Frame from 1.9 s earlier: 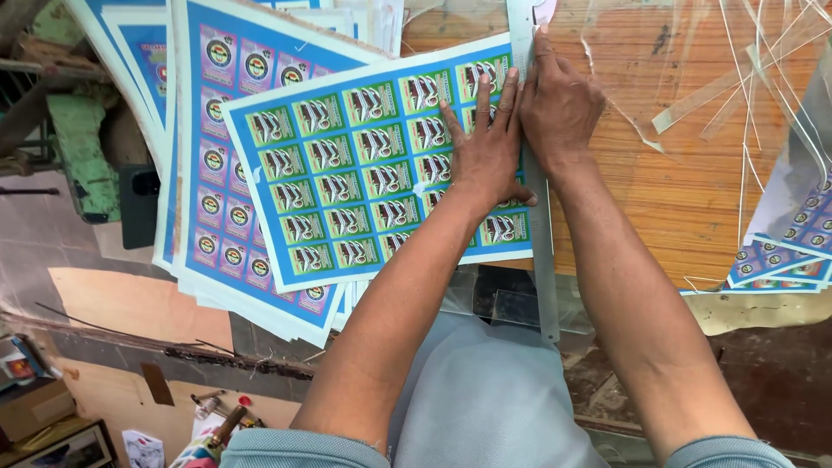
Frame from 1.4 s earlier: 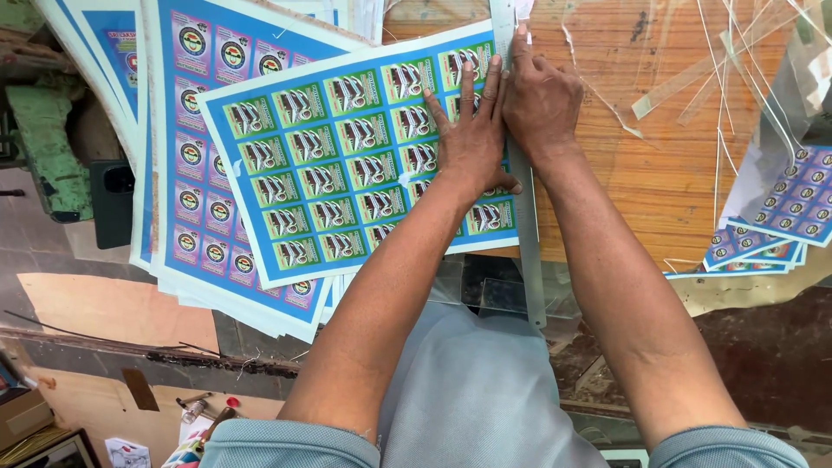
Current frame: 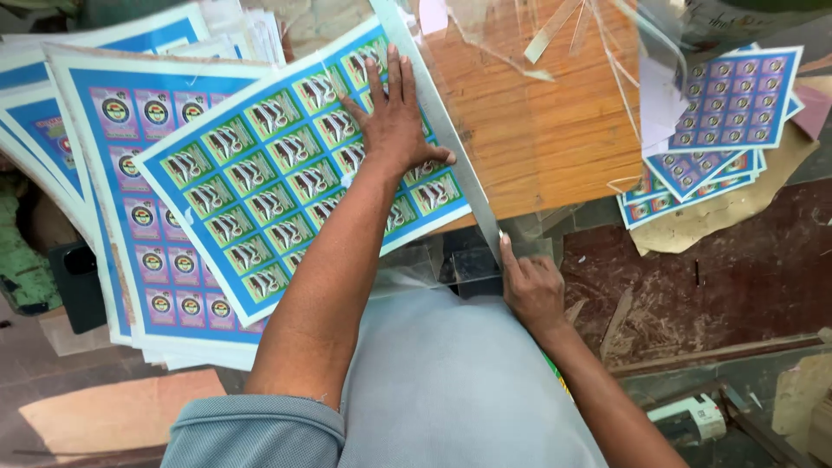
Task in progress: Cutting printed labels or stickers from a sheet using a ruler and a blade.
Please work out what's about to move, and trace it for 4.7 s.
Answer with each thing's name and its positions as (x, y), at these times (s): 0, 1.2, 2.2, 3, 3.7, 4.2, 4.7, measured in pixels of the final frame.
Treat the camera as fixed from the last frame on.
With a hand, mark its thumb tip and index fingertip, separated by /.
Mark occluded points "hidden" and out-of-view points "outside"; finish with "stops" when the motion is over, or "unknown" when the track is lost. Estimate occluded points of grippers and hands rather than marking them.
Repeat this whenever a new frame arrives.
steel ruler: (439, 120) (438, 108) (435, 110) (429, 103) stops
white utility knife: (506, 244) (475, 107) (435, 53) outside outside outside (456, 79)
thin trimmed edge strip: hidden hidden hidden hidden (464, 145) (464, 145) (460, 120)
right hand: (509, 259)/(504, 231) (476, 116)/(479, 99) (418, 52)/(445, 52) (523, 69)/(521, 93) outside outside (433, 87)/(449, 87)

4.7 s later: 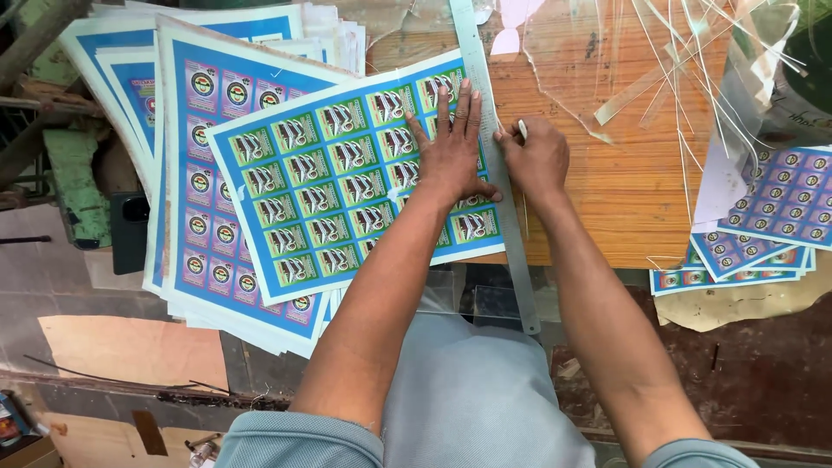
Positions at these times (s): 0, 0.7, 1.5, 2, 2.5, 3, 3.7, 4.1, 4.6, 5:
green label sheet with blue border: (364, 173) (361, 167) (373, 169) (376, 163) (333, 200) (392, 166) stops
steel ruler: (493, 146) (495, 147) (513, 122) (525, 124) (531, 186) (506, 197) (479, 142) stops
white utility knife: (523, 130) (806, 50) (562, 257) (565, 282) (575, 342) (538, 346) (539, 314) (523, 318) (518, 322) (516, 324)
thin trimmed edge strip: (517, 175) (753, 76) hidden hidden hidden hidden hidden hidden hidden hidden
left hand: (499, 204)/(474, 90) (497, 203)/(476, 86) (464, 242)/(446, 216) (388, 252)/(396, 241) (279, 234)/(285, 221) (296, 176)/(266, 142) (468, 164)/(453, 96) (479, 170)/(462, 68) (479, 172)/(460, 65) (481, 177)/(464, 67)
right hand: (498, 132)/(513, 135) (766, 52)/(785, 48) (532, 259)/(567, 246) (535, 281)/(570, 279) (556, 325)/(566, 316) (510, 332)/(539, 306) (498, 293)/(521, 265) (508, 302)/(525, 280) (505, 301)/(522, 282) (502, 302)/(519, 283)

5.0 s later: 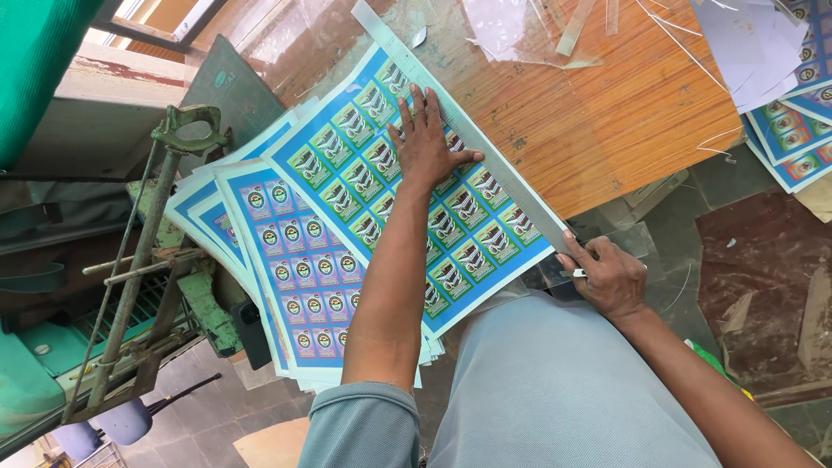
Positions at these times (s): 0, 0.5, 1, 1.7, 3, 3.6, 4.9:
green label sheet with blue border: (410, 192) (412, 192) (411, 192) (414, 192) (401, 184) (396, 181) (403, 185)
white utility knife: (582, 273) (582, 275) (583, 274) (586, 273) (577, 271) (569, 268) (422, 53)
right hand: (560, 259)/(564, 234) (561, 260)/(563, 232) (562, 261)/(565, 231) (565, 261)/(568, 231) (560, 257)/(560, 230) (553, 258)/(551, 230) (421, 58)/(420, 51)

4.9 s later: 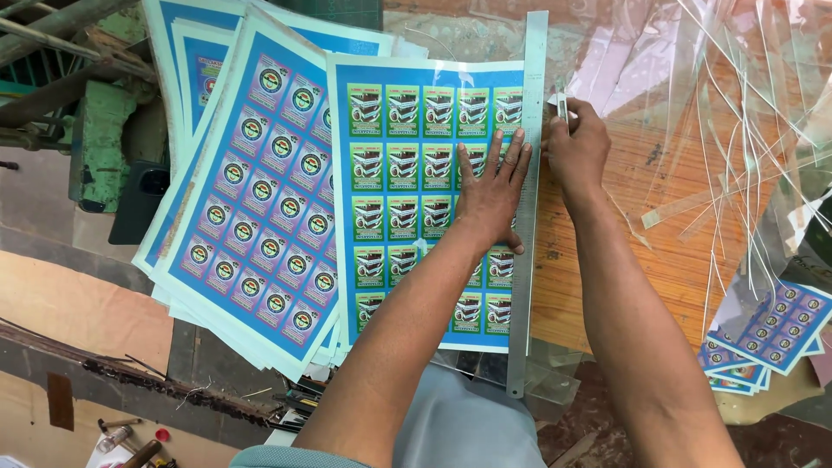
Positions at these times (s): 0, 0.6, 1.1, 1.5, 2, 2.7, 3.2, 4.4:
green label sheet with blue border: (435, 204) (437, 197) (429, 193) (423, 184) (418, 171) (413, 168) (410, 159) (452, 152)
steel ruler: (526, 202) (522, 198) (526, 205) (529, 210) (532, 222) (531, 237) (532, 241) (558, 236)
white utility knife: (562, 109) (546, 82) (546, 107) (544, 157) (540, 238) (531, 321) (530, 357) (564, 349)
left hand: (515, 257)/(525, 146) (509, 252)/(525, 144) (513, 254)/(529, 146) (512, 251)/(529, 146) (517, 257)/(533, 146) (516, 258)/(527, 147) (517, 251)/(530, 148) (397, 220)/(326, 178)
right hand: (557, 114)/(559, 104) (541, 105)/(546, 75) (539, 134)/(546, 104) (538, 185)/(544, 155) (530, 265)/(540, 237) (527, 348)/(534, 319) (530, 385)/(534, 357) (542, 350)/(573, 344)

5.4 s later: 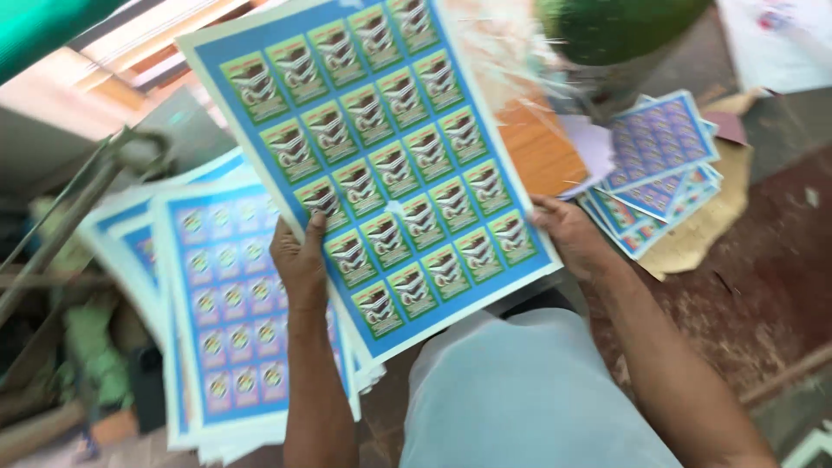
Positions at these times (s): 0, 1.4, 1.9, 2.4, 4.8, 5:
green label sheet with blue border: (377, 169) (687, 134) stops
steel ruler: hidden (384, 149) (407, 157) (406, 141) (431, 113) (431, 113)
white utility knife: hidden (503, 217) (503, 217) (506, 190) (535, 134) (535, 134)
left hand: (319, 213)/(315, 201) (449, 200)/(406, 183) (449, 211)/(414, 188) (432, 217)/(425, 211) (317, 258)/(312, 258) (317, 269)/(315, 271)
right hand: (535, 209)/(514, 203) (651, 230)/(652, 227) (499, 241)/(511, 211) (516, 200)/(527, 196) (531, 62)/(530, 57) (402, 137)/(407, 129)

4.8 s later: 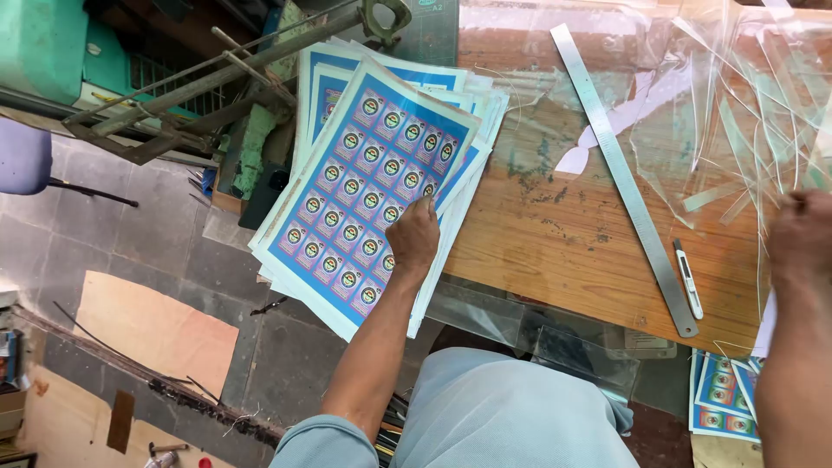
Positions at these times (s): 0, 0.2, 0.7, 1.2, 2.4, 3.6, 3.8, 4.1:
purple label sheet with blue border: (369, 199) (370, 205) (373, 231) (373, 234) (318, 265) (306, 178) (432, 189) (534, 222)
blank white paper sheet: hidden hidden hidden hidden (422, 220) (761, 460) outside outside
left hand: (432, 205)/(429, 199) (427, 217)/(424, 216) (428, 256)/(421, 257) (433, 262)/(427, 263) (316, 244)/(327, 249) (335, 200)/(330, 186) (500, 242)/(494, 220) (647, 350)/(633, 321)
right hand: (783, 208)/(787, 202) (599, 175)/(609, 170) (497, 177)/(493, 165) (507, 184)/(499, 176) (458, 231)/(462, 223) unknown

